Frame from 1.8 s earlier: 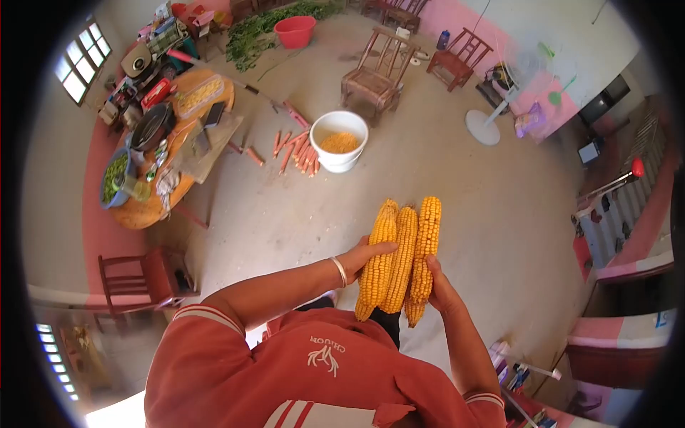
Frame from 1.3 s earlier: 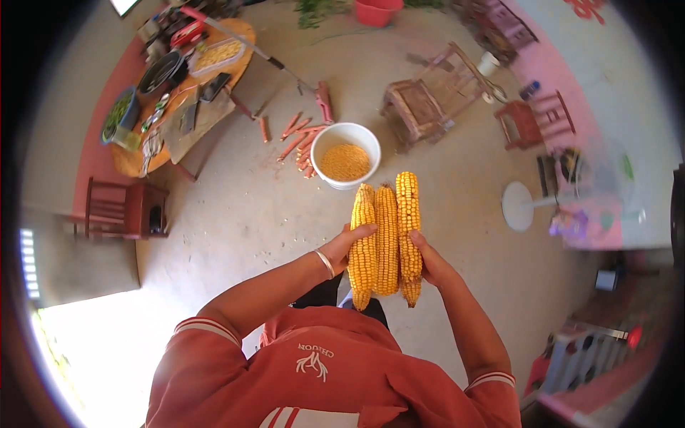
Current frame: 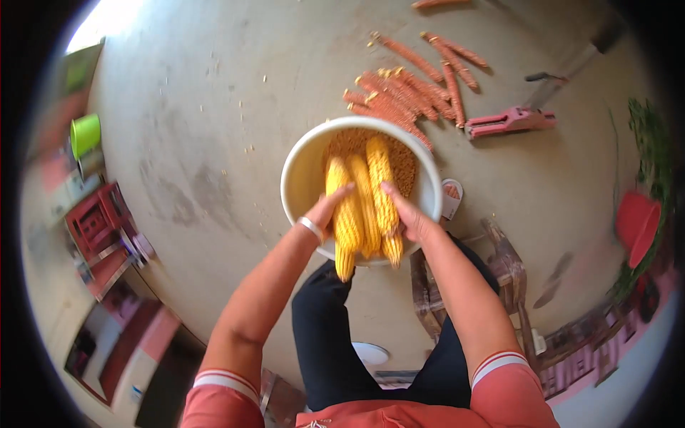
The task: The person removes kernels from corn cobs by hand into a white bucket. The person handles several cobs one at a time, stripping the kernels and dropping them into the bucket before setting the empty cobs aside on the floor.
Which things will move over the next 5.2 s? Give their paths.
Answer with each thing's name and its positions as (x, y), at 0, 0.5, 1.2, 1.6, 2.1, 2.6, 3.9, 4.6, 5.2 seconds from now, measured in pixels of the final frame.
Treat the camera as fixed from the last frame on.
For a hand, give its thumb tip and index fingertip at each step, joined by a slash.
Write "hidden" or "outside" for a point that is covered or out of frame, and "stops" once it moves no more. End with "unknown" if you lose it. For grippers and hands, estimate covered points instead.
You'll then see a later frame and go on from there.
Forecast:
bunch of yellow corn cobs: (364, 205) (365, 179) (359, 195) stops
partly shelled corn cob: hidden hidden (370, 195) (370, 224) (392, 251) (384, 220) (381, 194) stops
left hand: (353, 184)/(362, 191) (339, 179)/(360, 175) (367, 192)/(363, 188) (373, 231)/(377, 228) (401, 296)/(398, 264) (393, 238)/(398, 232) (398, 215)/(375, 211) (401, 213)/(401, 213) (390, 211)/(400, 216)
right hand: (386, 182)/(372, 197) (393, 198)/(403, 176) (411, 241)/(405, 236) (424, 236)/(420, 232) (396, 231)/(383, 218) (376, 199)/(383, 204) (374, 177)/(385, 183) (370, 173)/(372, 181) (370, 174)/(371, 181)

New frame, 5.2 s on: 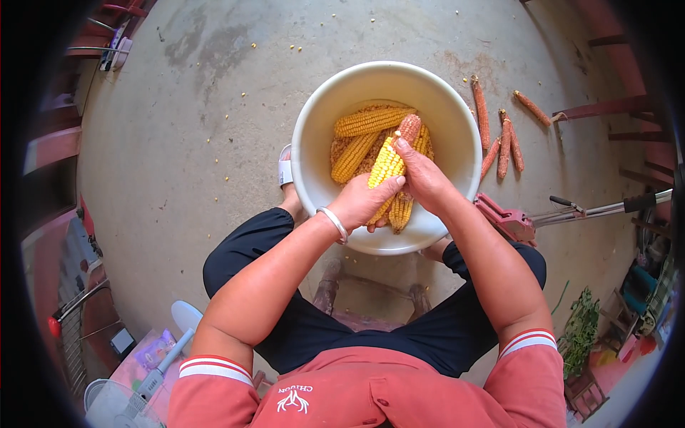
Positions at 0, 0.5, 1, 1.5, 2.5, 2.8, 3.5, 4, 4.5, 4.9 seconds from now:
partly shelled corn cob: (390, 167) (388, 161) (390, 163) (392, 163) (392, 168) (393, 170) (398, 155) (387, 168) (383, 170) (387, 166)
left hand: (403, 178)/(399, 196) (395, 170)/(401, 188) (405, 178)/(406, 188) (397, 186)/(390, 184) (407, 192)/(382, 185) (410, 193)/(390, 193) (377, 151)/(370, 171) (371, 143)/(376, 158) (380, 146)/(379, 175) (368, 142)/(382, 163)
right hand: (398, 142)/(383, 152) (408, 146)/(397, 160) (406, 137)/(396, 159) (402, 136)/(395, 165) (395, 151)/(395, 163) (394, 151)/(396, 162) (386, 166)/(396, 150) (377, 195)/(378, 182) (379, 200)/(396, 177) (378, 196)/(392, 182)

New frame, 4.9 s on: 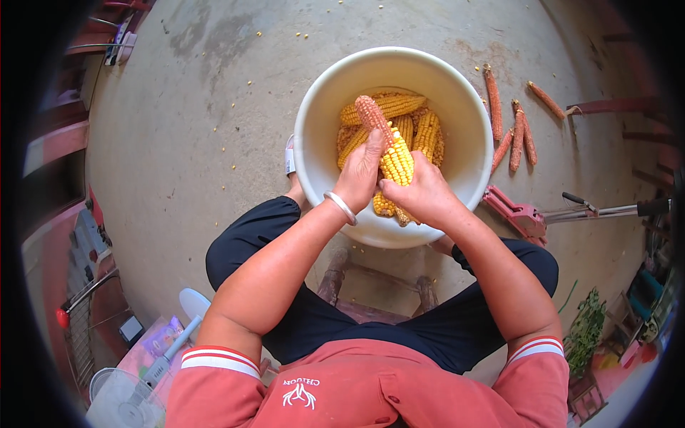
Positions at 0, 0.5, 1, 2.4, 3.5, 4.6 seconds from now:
left hand: (373, 130)/(389, 153) (381, 128)/(402, 150) (395, 144)/(392, 168) (378, 135)/(391, 165) (370, 134)/(377, 140) (358, 116)/(380, 136)
right hand: (383, 187)/(399, 173) (382, 181)/(403, 169) (384, 185)/(406, 170) (392, 184)/(412, 165) (387, 196)/(409, 167) (396, 190)/(412, 157)

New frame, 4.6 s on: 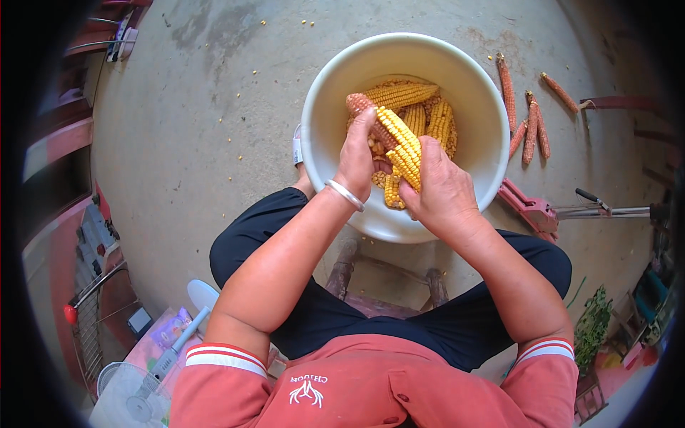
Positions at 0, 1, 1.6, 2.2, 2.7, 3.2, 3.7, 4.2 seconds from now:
partly shelled corn cob: (399, 144) (404, 159) (407, 157) (404, 153) (407, 152) (410, 149) (424, 126) (412, 125)
left hand: (368, 105)/(391, 126) (377, 110)/(390, 124) (401, 131)/(395, 132) (395, 123)/(394, 148) (386, 110)/(398, 143) (389, 158)/(382, 124) (420, 160)/(395, 156) (426, 177)/(425, 178)
right hand: (408, 183)/(425, 149) (399, 193)/(406, 176) (404, 186)/(410, 180) (411, 193)/(431, 168) (414, 189)/(433, 165) (449, 172)/(439, 135) (430, 115)/(434, 140) (415, 136)/(420, 135)

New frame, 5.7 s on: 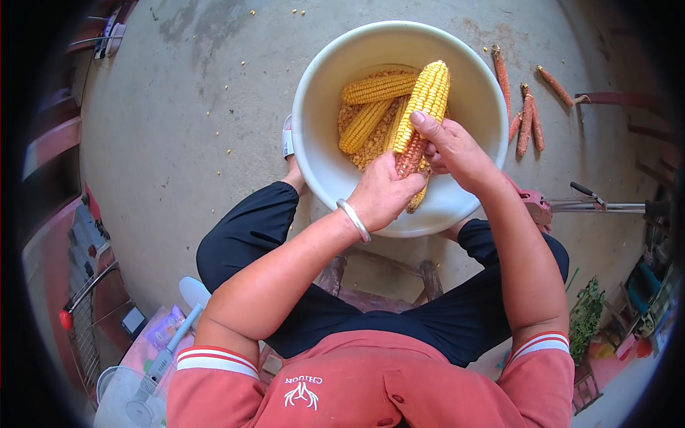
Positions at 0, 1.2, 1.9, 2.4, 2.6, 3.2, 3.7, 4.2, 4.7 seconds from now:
left hand: (419, 172)/(420, 172) (412, 178)/(411, 184) (417, 180)/(420, 177) (416, 166)/(417, 166) (413, 178)/(413, 181) (409, 178)/(412, 181) (410, 181)/(412, 181) (413, 181)/(416, 177) (414, 180)/(411, 187)
right hand: (419, 112)/(409, 135) (411, 130)/(401, 143) (427, 109)/(406, 133) (415, 121)/(402, 144) stops

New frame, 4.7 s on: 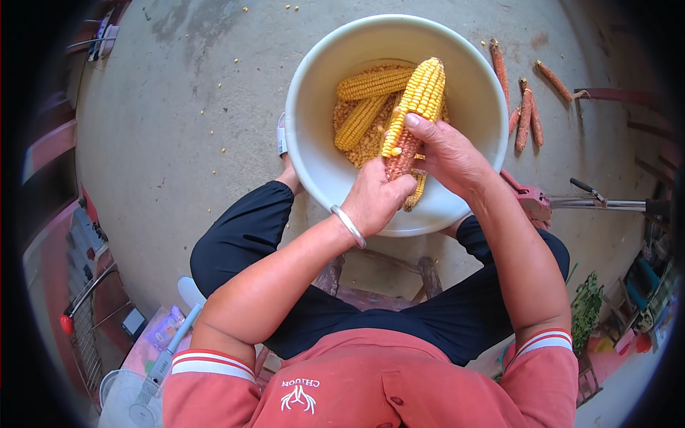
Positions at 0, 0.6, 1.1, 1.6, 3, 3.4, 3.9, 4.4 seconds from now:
partly shelled corn cob: (411, 121) (408, 122) (411, 122) (414, 121) (389, 126) (394, 132) (394, 134) (399, 132)
left hand: (412, 179)/(408, 185) (408, 183)/(405, 191) (411, 186)/(408, 190) (404, 174)/(402, 162) (399, 106)/(376, 116) (396, 115)/(380, 124) (394, 117)/(378, 125) (398, 119)/(390, 126)
right hand: (414, 114)/(394, 129) (406, 123)/(392, 125) (407, 121)/(396, 121) (414, 126)/(395, 116) (371, 166)/(377, 168) (384, 175)/(383, 176) (385, 180)/(388, 182) (386, 171)/(389, 176)

